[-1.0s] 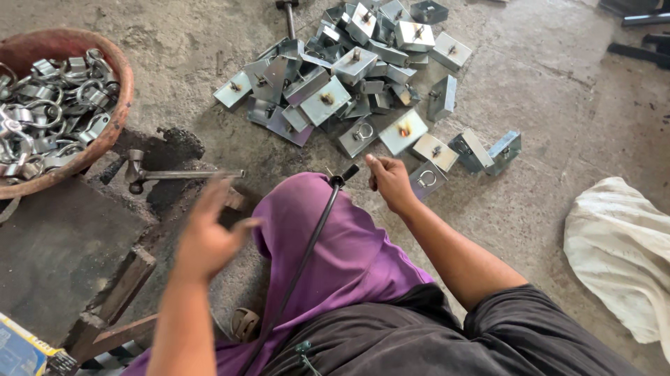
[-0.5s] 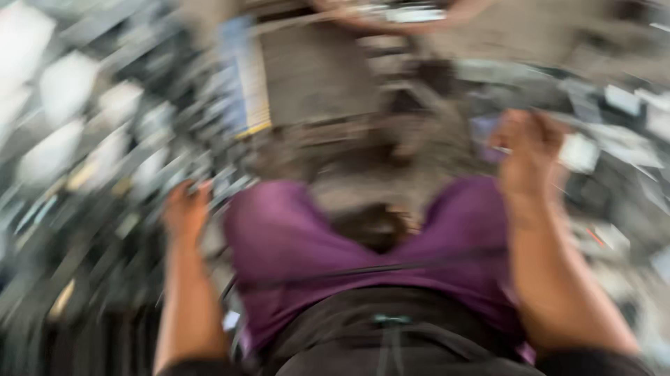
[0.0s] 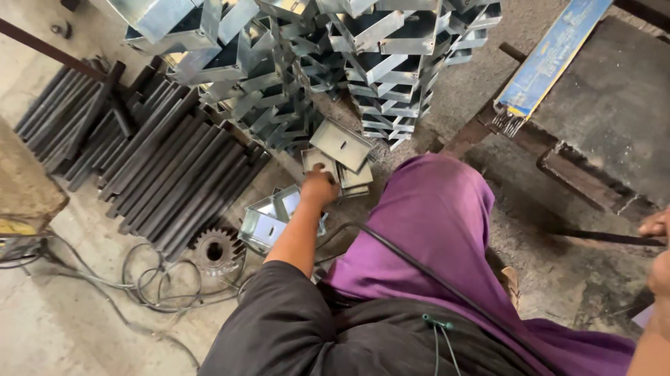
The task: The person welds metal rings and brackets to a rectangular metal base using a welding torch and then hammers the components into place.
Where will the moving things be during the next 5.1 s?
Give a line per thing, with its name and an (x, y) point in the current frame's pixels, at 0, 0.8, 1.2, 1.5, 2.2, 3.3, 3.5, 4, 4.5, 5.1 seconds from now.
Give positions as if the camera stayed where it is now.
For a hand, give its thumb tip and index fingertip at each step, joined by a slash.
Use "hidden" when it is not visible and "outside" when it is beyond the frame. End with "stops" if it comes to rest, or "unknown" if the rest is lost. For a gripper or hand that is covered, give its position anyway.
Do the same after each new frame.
rectangular slotted metal base: (341, 144) (389, 112) (611, 167) (600, 164) (619, 164) (602, 179) (593, 182) (612, 186) (615, 183) (609, 187)
metal ring with bracket: hidden hidden hidden hidden hidden (644, 190) (629, 172) (647, 165) (648, 160) (644, 148)
ball-peen hammer with steel handle: outside outside outside outside outside outside outside outside outside (638, 237)
left hand: (338, 185)/(333, 181) (362, 115)/(364, 103) (561, 187)/(581, 182) (553, 207)/(569, 194) outside outside/(669, 169) (655, 148)/(648, 151) outside/(668, 139) outside outside

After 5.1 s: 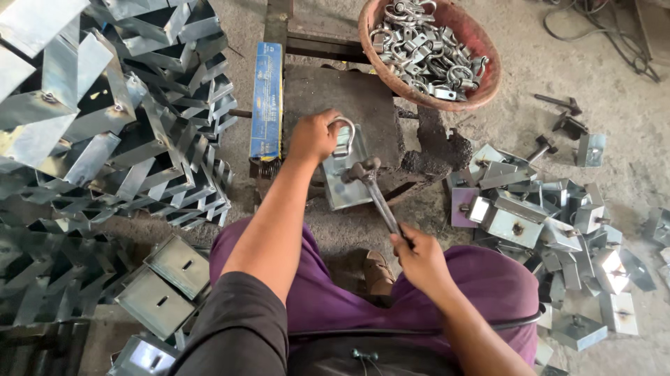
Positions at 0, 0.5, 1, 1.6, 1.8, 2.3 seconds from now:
metal ring with bracket: (342, 140) (354, 152) (357, 164) (345, 147) stops
ball-peen hammer with steel handle: (378, 196) (433, 170) (434, 171) (436, 166) (428, 168) (614, 254)
left hand: (345, 123)/(343, 117) (349, 141)/(362, 121) (344, 151)/(352, 138) (346, 128)/(342, 127) stops
right hand: (394, 232)/(394, 222) (427, 215)/(425, 209) (427, 212)/(426, 207) (428, 212)/(427, 205) (423, 212)/(423, 210) (596, 248)/(566, 229)

